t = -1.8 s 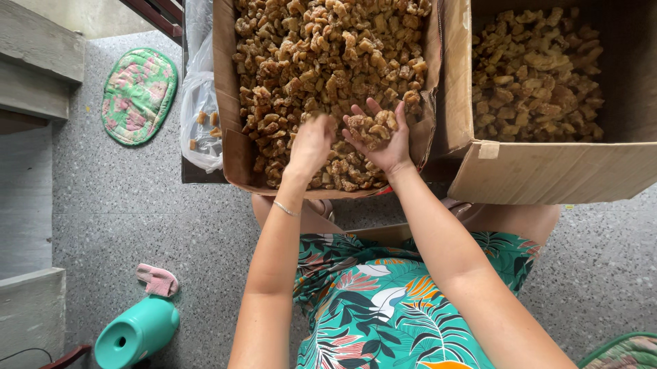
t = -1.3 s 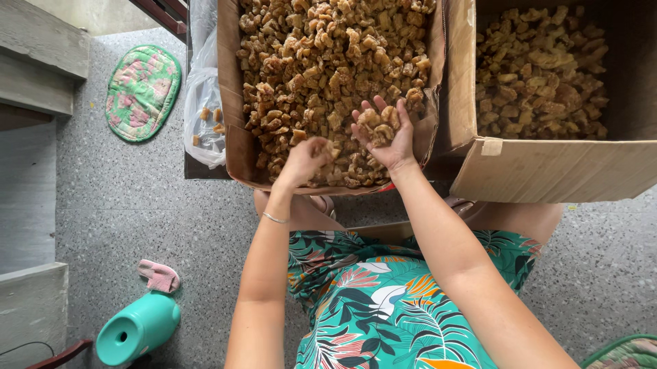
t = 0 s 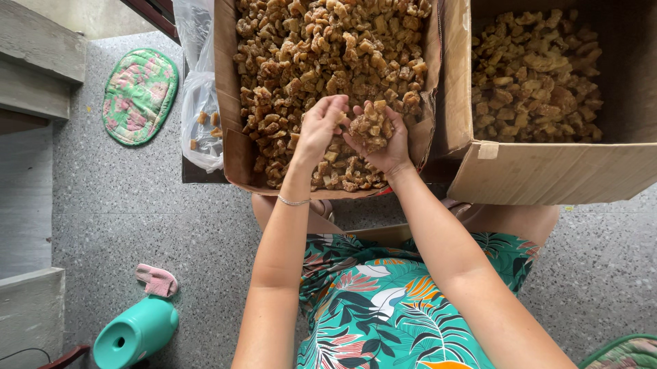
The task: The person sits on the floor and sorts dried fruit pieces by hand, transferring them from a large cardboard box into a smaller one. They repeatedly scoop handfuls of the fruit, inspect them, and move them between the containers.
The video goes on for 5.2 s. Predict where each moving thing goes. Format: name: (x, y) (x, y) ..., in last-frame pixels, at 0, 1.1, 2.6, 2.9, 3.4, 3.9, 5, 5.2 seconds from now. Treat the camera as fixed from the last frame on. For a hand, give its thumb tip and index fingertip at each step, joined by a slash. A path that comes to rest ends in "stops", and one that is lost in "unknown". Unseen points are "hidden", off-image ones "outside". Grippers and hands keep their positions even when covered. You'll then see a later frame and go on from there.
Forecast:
empty white plastic bag: (195, 31) (195, 31) (166, 167) (146, 248) stops
handful of dried fruit pieces: hidden hidden hidden hidden hidden (342, 136) (377, 129) (376, 133)
left hand: (342, 102)/(348, 98) (356, 132)/(347, 107) (199, 114)/(170, 111) (215, 112)/(204, 99) (304, 111)/(303, 95) (335, 128)/(346, 120) (301, 115)/(296, 98) (316, 127)/(303, 103)
right hand: (388, 108)/(369, 102) (394, 105)/(376, 95) (376, 169)/(376, 158) (381, 168)/(380, 158) (361, 137)/(360, 129) (364, 128)/(354, 120) (388, 115)/(372, 114) (389, 112)/(376, 119)

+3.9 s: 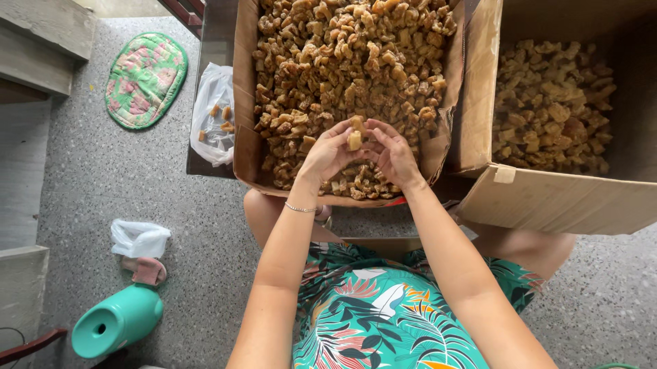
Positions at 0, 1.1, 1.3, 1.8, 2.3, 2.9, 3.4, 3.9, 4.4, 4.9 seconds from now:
handful of dried fruit pieces: (355, 136) (389, 132) (388, 136) (374, 157) (373, 154) (379, 144) (393, 141) (389, 142) (380, 144) (394, 137)
left hand: (349, 127)/(360, 120) (315, 112)/(312, 95) (327, 126)/(317, 101) (359, 140)/(349, 121) (361, 129)/(360, 124) (369, 117)/(383, 114) (319, 117)/(325, 103) (338, 136)/(337, 130) (367, 123)/(369, 125) (332, 152)/(339, 142)
right hand: (379, 129)/(368, 121) (402, 120)/(385, 117) (402, 117)/(389, 123) (375, 130)/(359, 133) (374, 130)/(367, 132) (396, 115)/(372, 122) (395, 118)/(386, 117) (406, 115)/(390, 121) (400, 115)/(373, 119) (409, 117)/(393, 112)

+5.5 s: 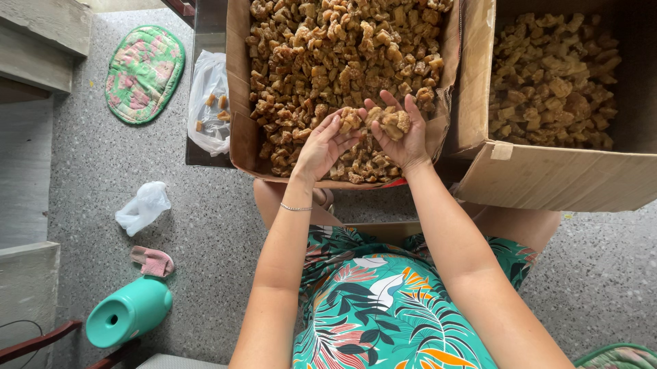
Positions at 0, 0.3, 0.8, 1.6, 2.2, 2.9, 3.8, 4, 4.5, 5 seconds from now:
handful of dried fruit pieces: (389, 122) (390, 119) (621, 66) hidden hidden hidden hidden hidden hidden hidden
left hand: (334, 118)/(346, 109) (327, 118)/(335, 111) (337, 127)/(339, 124) (357, 138)/(356, 124) (355, 120)/(360, 104) (350, 113)/(359, 116) (335, 154)/(327, 130) (336, 162)/(333, 140) (292, 145)/(294, 128) (286, 149)/(287, 133)
right hand: (411, 95)/(384, 93) (406, 93)/(386, 90) (598, 57)/(614, 46) (388, 105)/(386, 102) (382, 110)/(360, 111) (382, 103)/(368, 124) (482, 41)/(491, 26) (401, 46)/(406, 31) (340, 116)/(346, 104) (326, 130)/(333, 122)

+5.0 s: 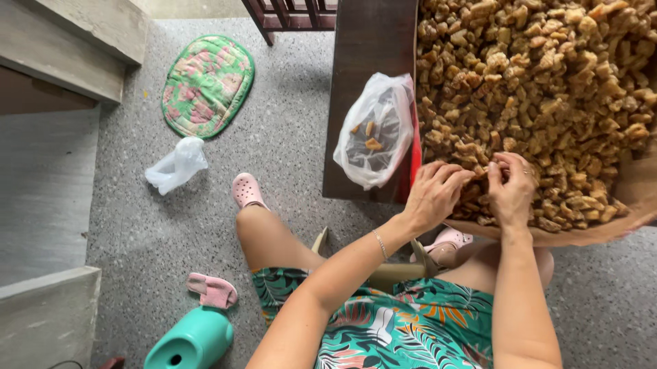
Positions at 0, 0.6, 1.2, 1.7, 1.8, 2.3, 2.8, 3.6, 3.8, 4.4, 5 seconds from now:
empty white plastic bag: (177, 166) (177, 166) (177, 166) (184, 142) (190, 138) (211, 109) (298, 19) (350, 46) (364, 37) (376, 20) (376, 20)
large shallow cardboard box of dried fruit: (539, 103) (539, 103) (539, 103) (539, 103) (539, 103) (539, 103) (539, 103) (537, 79) (534, 77) (522, 88) (526, 79)
left hand: (462, 182)/(470, 166) (257, 93)/(259, 67) (192, 128)/(177, 118) (220, 153)/(209, 141) (223, 150)/(210, 138) (245, 143)/(228, 126) (349, 82)/(343, 64) (394, 96)/(396, 79) (403, 92)/(407, 78) (353, 63)/(356, 50) (409, 76)/(404, 58)
right hand: (490, 161)/(495, 151) (399, 73)/(386, 52) (235, 70)/(232, 64) (236, 76)/(234, 74) (234, 75)/(233, 73) (277, 91)/(276, 82) (434, 101)/(441, 93) (434, 121)/(439, 130) (427, 120)/(431, 129) (397, 135)/(401, 134) (403, 143)/(405, 137)

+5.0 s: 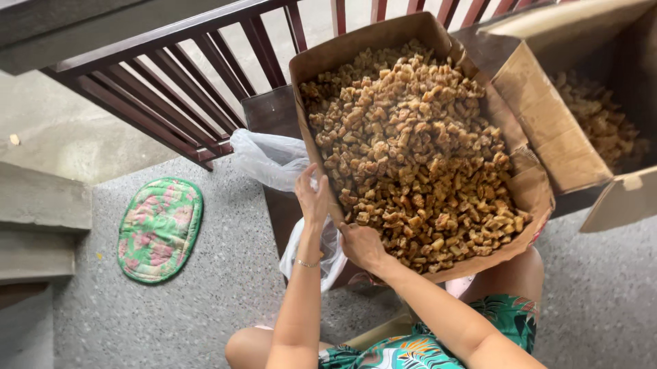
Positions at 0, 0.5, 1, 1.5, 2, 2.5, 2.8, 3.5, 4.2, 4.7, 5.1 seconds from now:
handful of dried fruit pieces: hidden hidden hidden (435, 153) (450, 172) (458, 181) (462, 186) (452, 176) (459, 186) (452, 190) (455, 193)
left hand: (322, 177)/(313, 164) (373, 197)/(359, 179) (429, 170)/(421, 152) (434, 164)/(422, 151) (454, 177)/(447, 167) (467, 183)/(449, 177) (432, 149)/(416, 143) (448, 177)/(434, 162) (444, 182)/(431, 172) (438, 174)/(434, 171) (453, 175)/(441, 166)
right hand: (342, 232)/(341, 225) (423, 181)/(413, 165) (462, 138)/(451, 133) (449, 152)/(438, 142) (462, 165)/(447, 165) (457, 170)/(444, 175) (469, 164)/(453, 171) (466, 162)/(447, 165) (464, 168)/(456, 173) (457, 175)/(444, 174) (461, 173)/(445, 174)

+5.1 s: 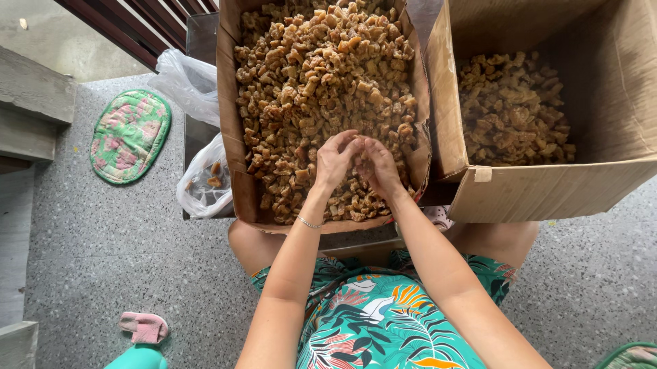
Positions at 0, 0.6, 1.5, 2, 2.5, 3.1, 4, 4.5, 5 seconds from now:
handful of dried fruit pieces: (363, 160) (362, 153) (376, 155) (367, 158) (377, 153) (397, 142) hidden hidden hidden
left hand: (359, 140)/(355, 130) (352, 139)/(359, 139) (358, 127)/(357, 106) (363, 143)/(357, 128) (372, 141)/(370, 119) (359, 197)/(352, 164) (348, 153)/(346, 148) (332, 127)/(332, 116) (322, 123)/(341, 118)
right hand: (371, 140)/(360, 139) (369, 145)/(362, 138) (381, 136)/(375, 130) (366, 144)/(360, 142) (393, 130)/(377, 130) (402, 119)/(394, 126) (384, 116)/(366, 120) (396, 128)/(364, 126) (385, 130)/(361, 134)

